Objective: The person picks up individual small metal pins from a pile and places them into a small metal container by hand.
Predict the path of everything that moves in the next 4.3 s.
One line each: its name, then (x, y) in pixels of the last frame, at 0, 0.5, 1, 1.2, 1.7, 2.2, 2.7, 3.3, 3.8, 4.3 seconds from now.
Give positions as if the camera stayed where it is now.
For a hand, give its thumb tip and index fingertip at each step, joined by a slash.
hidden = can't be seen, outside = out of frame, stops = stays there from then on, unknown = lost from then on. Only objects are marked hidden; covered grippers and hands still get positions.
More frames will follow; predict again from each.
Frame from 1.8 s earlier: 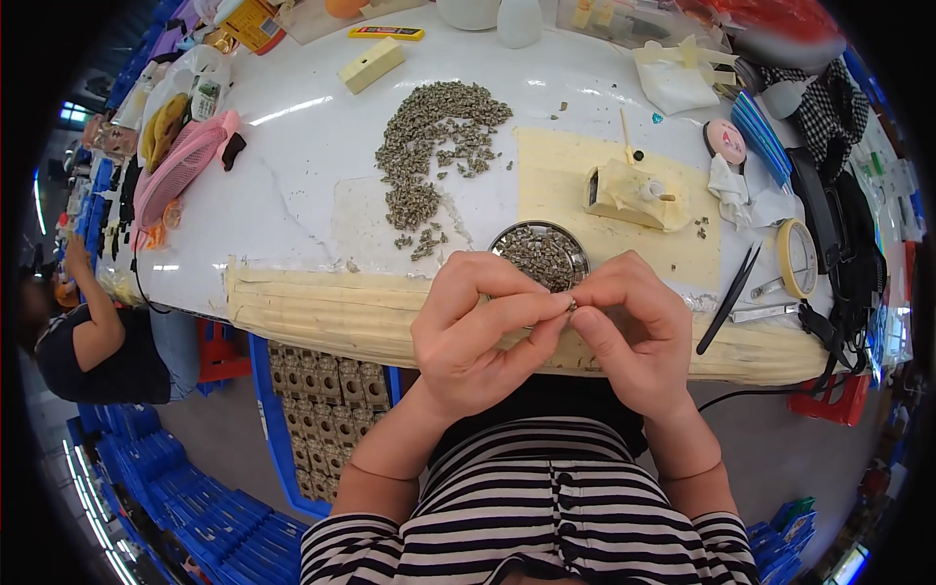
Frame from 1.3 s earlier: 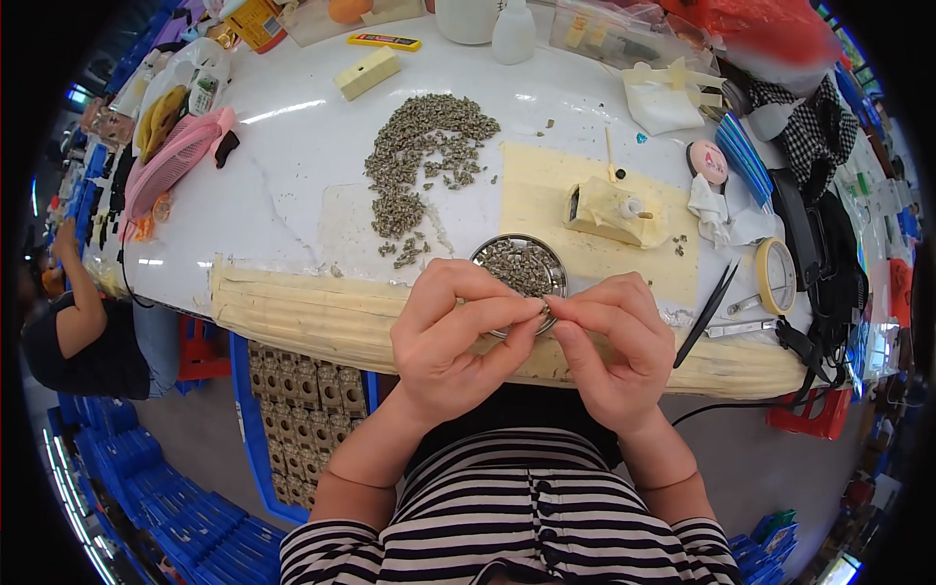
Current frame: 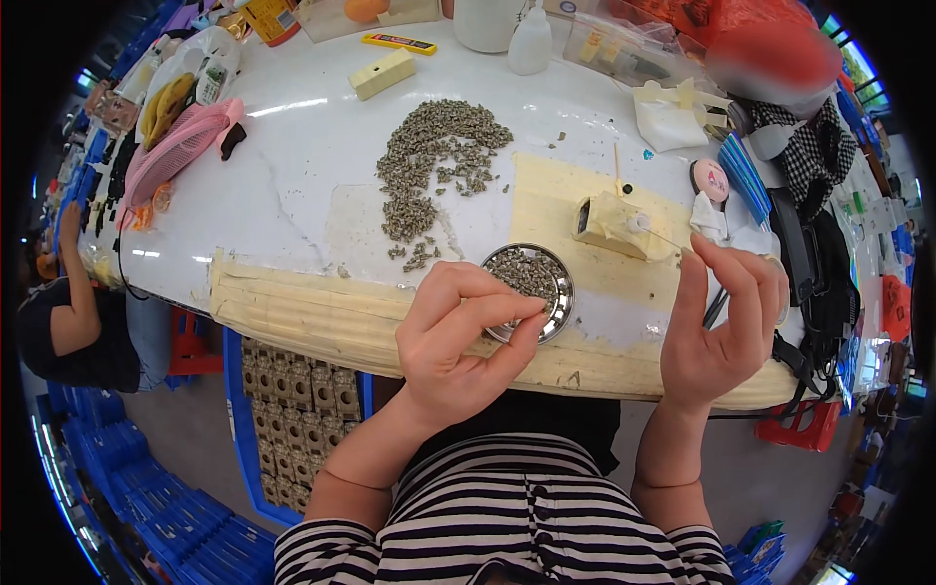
needle applicator with wooden handle: (677, 247) (612, 304) (610, 302) (609, 302) (609, 300) (608, 298) (634, 289) (660, 218) stops
right hand: (685, 254)/(694, 246) (623, 298)/(611, 290) (619, 299)/(610, 288) (617, 298)/(608, 287) (617, 294)/(610, 284) (613, 288)/(613, 286) (645, 281)/(633, 279) (673, 216)/(687, 207) (552, 325)/(556, 318) (549, 330)/(552, 299)

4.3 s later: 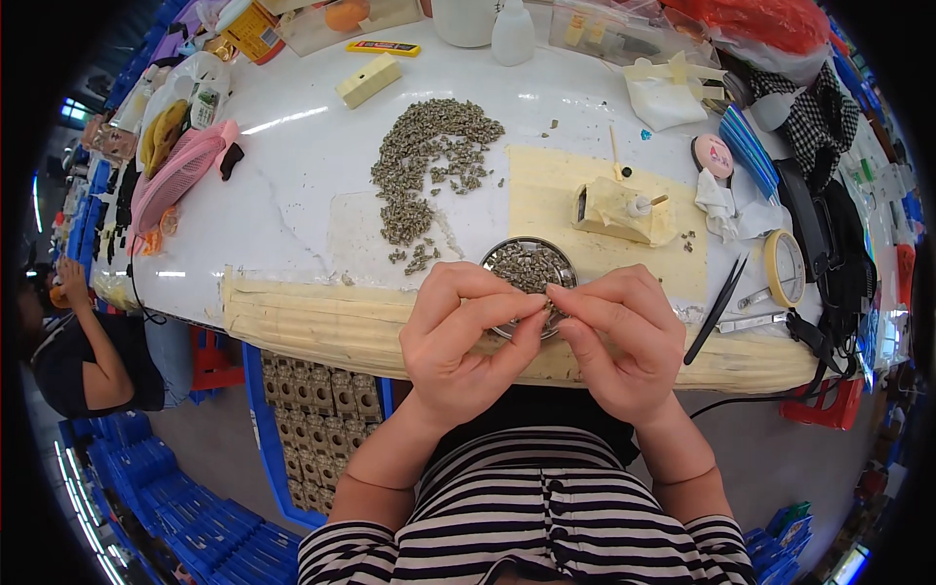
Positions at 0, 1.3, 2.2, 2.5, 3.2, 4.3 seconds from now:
right hand: (554, 323)/(553, 292) (564, 325)/(572, 304) (563, 328)/(564, 302) (558, 320)/(558, 293) (563, 322)/(561, 295) (561, 333)/(564, 307)

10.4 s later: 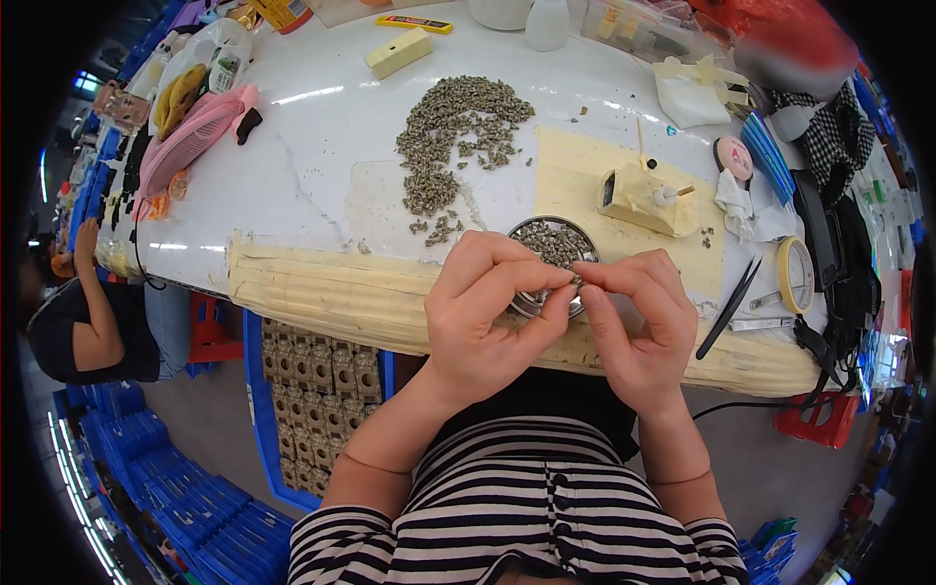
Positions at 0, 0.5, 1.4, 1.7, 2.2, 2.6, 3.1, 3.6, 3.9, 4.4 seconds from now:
small metal pin: (576, 279) (578, 281) (502, 276) hidden hidden hidden hidden hidden hidden hidden
small metal pin: hidden hidden hidden hidden hidden (499, 221) (589, 292) (598, 293) stops
left hand: (559, 291)/(558, 277) (556, 288)/(559, 276) (484, 278)/(479, 264) (434, 242)/(424, 227) (464, 227)/(455, 221) (485, 233)/(482, 222) (571, 301)/(575, 295) (579, 314)/(580, 294) stops
right hand: (580, 292)/(585, 269) (579, 295)/(582, 273) (566, 312)/(577, 298) (544, 324)/(560, 286) (558, 307)/(565, 283) (567, 300)/(574, 278) (588, 299)/(601, 289) (595, 294)/(611, 287) (594, 294)/(603, 284) (605, 297)/(604, 293)

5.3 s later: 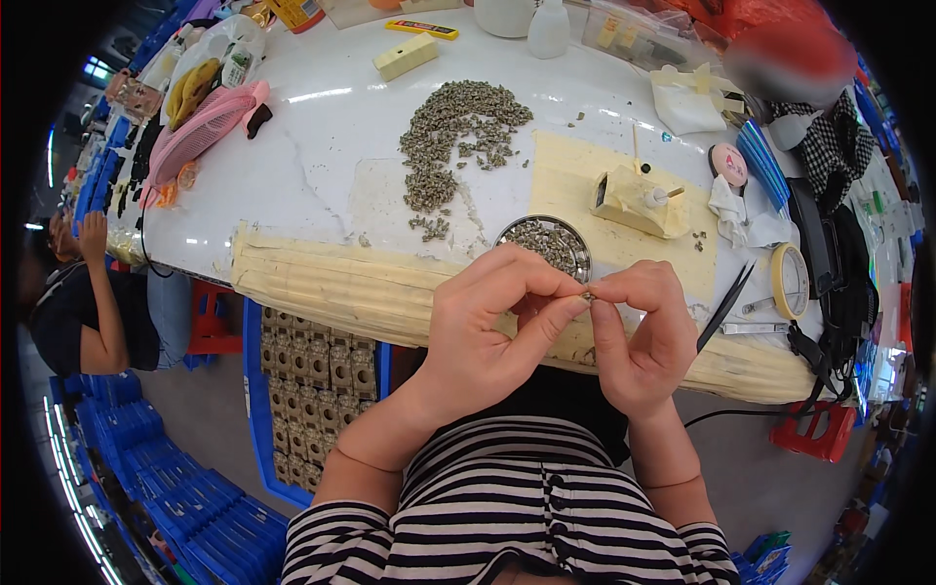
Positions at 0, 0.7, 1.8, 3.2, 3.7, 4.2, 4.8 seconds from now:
small metal pin: (588, 295) (589, 295) (592, 298) (542, 285) hidden hidden hidden
left hand: (573, 307)/(571, 296) (564, 301)/(579, 288) (574, 307)/(580, 287) (520, 291)/(524, 273) (447, 212)/(438, 207) (450, 202)/(437, 204) (589, 303)/(581, 290)
right hand: (587, 299)/(599, 291) (588, 300)/(601, 295) (591, 296)/(591, 294) (592, 291)/(589, 285) (594, 290)/(590, 285) (593, 291)/(589, 286) (579, 312)/(580, 306)

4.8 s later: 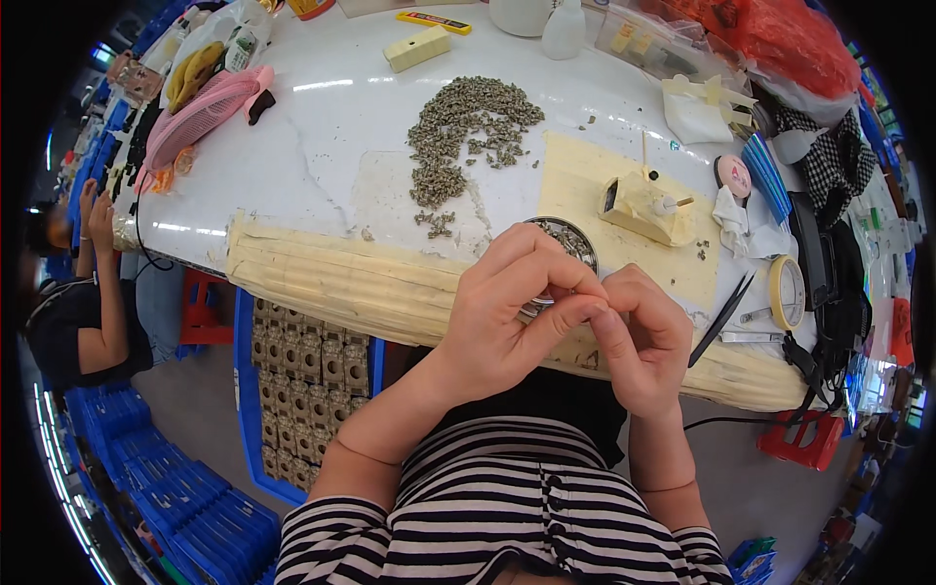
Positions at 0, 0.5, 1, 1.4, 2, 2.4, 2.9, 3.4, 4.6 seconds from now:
small metal pin: (605, 300) (581, 299) (582, 298) (582, 298) (590, 312) stops
left hand: (597, 308)/(588, 295) (561, 308)/(570, 285) (558, 313)/(563, 295) (561, 313)/(564, 295) (567, 323)/(579, 301) (571, 324)/(576, 302) (575, 323)/(575, 300) (553, 322)/(574, 305) (563, 322)/(572, 303)
right hand: (584, 315)/(586, 309) (576, 305)/(585, 284) (578, 303)/(588, 279) (576, 307)/(593, 296) (581, 310)/(595, 307) (578, 313)/(593, 310) (579, 315)/(593, 314) (581, 315)/(591, 315) (590, 314)/(596, 308)

